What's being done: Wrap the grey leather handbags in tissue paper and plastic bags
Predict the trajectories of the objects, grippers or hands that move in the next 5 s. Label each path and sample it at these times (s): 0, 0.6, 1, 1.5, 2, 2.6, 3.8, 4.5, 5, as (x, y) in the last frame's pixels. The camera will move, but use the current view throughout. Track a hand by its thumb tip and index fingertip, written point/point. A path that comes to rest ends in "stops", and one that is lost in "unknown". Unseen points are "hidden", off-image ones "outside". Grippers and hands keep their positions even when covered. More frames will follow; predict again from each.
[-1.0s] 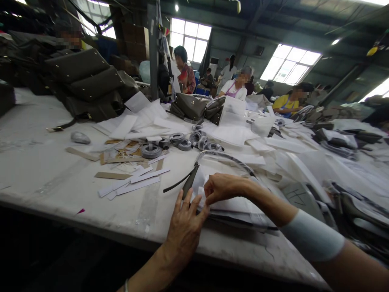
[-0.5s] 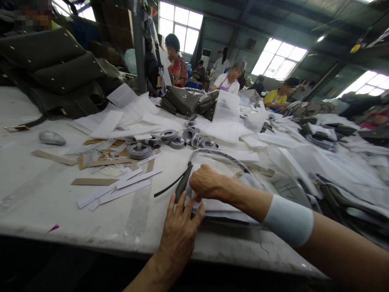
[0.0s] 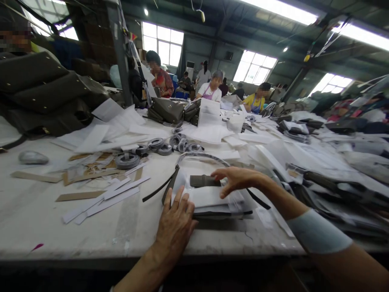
grey leather handbag in wrapping: (208, 193) (201, 193) (203, 194) (204, 195) (210, 198) (212, 208) (209, 212) stops
coiled grey strap: (194, 150) (194, 150) (194, 150) (194, 150) (194, 150) (194, 150) (194, 150) (194, 151) (197, 182)
white paper strip: hidden hidden hidden hidden hidden (131, 179) (178, 184) (194, 195) (206, 203)
left hand: (197, 218)/(193, 203) (235, 223)/(226, 191) (230, 208)/(229, 196) (231, 213)/(229, 198) (122, 197)/(126, 196) (122, 183)/(125, 183) (182, 180)/(183, 181) (194, 153)/(198, 150) (202, 179)/(203, 171)
right hand: (218, 199)/(209, 176) (236, 219)/(219, 185) (235, 213)/(224, 192) (235, 215)/(229, 197) (164, 206)/(164, 182) (161, 229)/(162, 224) (170, 193)/(173, 199) unknown

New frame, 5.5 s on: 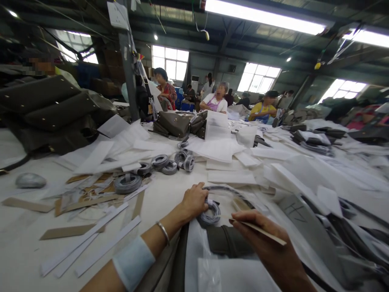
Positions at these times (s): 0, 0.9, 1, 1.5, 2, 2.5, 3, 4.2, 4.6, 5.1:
coiled grey strap: (209, 213) (203, 201) (204, 199) (202, 200) (198, 200) (198, 200) (203, 200) (203, 200) (202, 200) (205, 197)
white paper strip: (258, 230) (217, 211) (216, 210) (209, 199) (197, 187) (202, 187) (207, 192) (204, 192) (205, 189) (206, 190)
left hand: (206, 206)/(206, 199) (200, 194)/(201, 192) (200, 194)/(202, 190) (206, 191)/(206, 187) (205, 183)/(202, 192) (204, 185)/(198, 191) (207, 185)/(205, 189) (206, 195)/(205, 190) (205, 192)/(205, 190) (207, 192)/(205, 189)
right hand: (235, 222)/(235, 220) (212, 207)/(209, 208) (211, 207)/(209, 208) (207, 194)/(202, 194) (204, 194)/(197, 193) (205, 193)/(201, 194) (205, 190)/(209, 183) (208, 189)/(205, 192) (209, 208)/(202, 189) (257, 197)/(255, 198)

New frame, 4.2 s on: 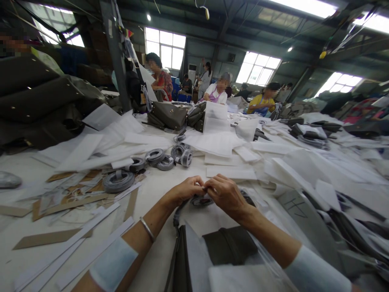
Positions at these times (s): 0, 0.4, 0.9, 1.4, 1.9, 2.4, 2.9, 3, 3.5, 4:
coiled grey strap: (202, 199) (201, 199) (203, 195) (202, 194) (202, 193) (203, 194) (202, 195) (203, 193) stops
piece of clear tape: hidden hidden hidden hidden (345, 234) (359, 240) (292, 214) (278, 209) (215, 184) (209, 184)
left hand: (205, 194)/(204, 188) (204, 190)/(204, 187) (207, 190)/(204, 187) (206, 187)/(203, 186) (209, 186)/(205, 185) (208, 186)/(204, 184) (206, 188)/(204, 186) stops
right hand: (208, 186)/(204, 190) (208, 206)/(202, 187) (261, 195)/(257, 196) (323, 199)/(318, 201) (364, 247)/(355, 249) outside/(383, 261) outside outside (214, 190)/(221, 190) (208, 188)/(217, 193)

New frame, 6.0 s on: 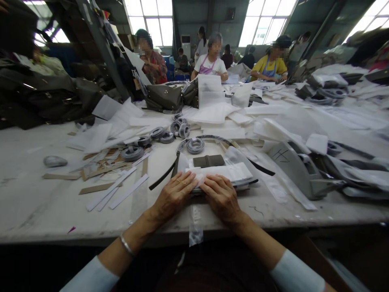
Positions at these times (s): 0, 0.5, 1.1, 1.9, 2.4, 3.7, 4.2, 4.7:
strip of clear tape: (196, 227) (196, 227) (196, 227) (196, 227) (202, 223) (193, 178) stops
left hand: (190, 191)/(199, 182) (191, 195)/(194, 195) (191, 194)/(192, 196) (192, 194)/(197, 190) (192, 194)/(197, 192) (193, 190)/(196, 182) stops
right hand: (206, 189)/(199, 187) (206, 191)/(201, 189) (200, 186)/(196, 188) (211, 228)/(199, 223) (210, 224)/(201, 228) (195, 173)/(194, 177) (195, 177)/(197, 174) (195, 174)/(193, 167)

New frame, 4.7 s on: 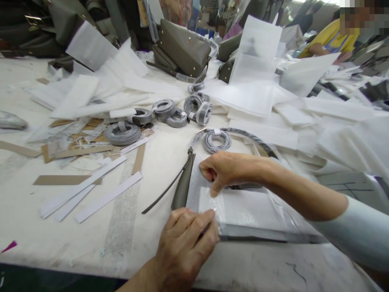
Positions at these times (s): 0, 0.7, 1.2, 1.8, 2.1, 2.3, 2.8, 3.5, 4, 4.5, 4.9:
left hand: (213, 234)/(220, 226) (215, 231)/(217, 229) (213, 229)/(214, 231) (215, 229)/(216, 231) (215, 232)/(217, 232) (216, 232)/(216, 233) (215, 248)/(221, 235) (109, 199)/(119, 196) (153, 136)/(152, 132) (141, 130)/(137, 129) (138, 136)/(139, 137)
right hand: (214, 194)/(213, 182) (207, 183)/(203, 183) (210, 188)/(204, 182) (211, 174)/(205, 171) (219, 187)/(212, 182) (214, 210)/(207, 193) (209, 245)/(208, 205) (204, 248)/(199, 221) (200, 228)/(193, 209) stops

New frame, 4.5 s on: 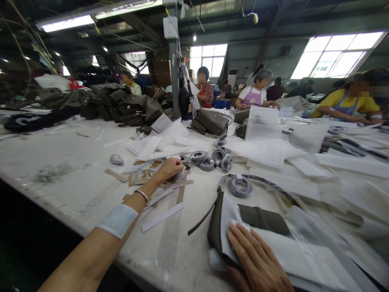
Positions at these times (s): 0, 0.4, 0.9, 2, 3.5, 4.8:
hang tag with string: hidden hidden hidden hidden (208, 213) (221, 221)
left hand: (186, 171)/(182, 170) (184, 174)/(183, 175) (194, 167)/(192, 163) unknown
right hand: (233, 261)/(227, 235) (233, 261)/(227, 235) (235, 259)/(227, 234) (235, 261)/(227, 234) (210, 210)/(211, 208) (227, 209)/(228, 213)

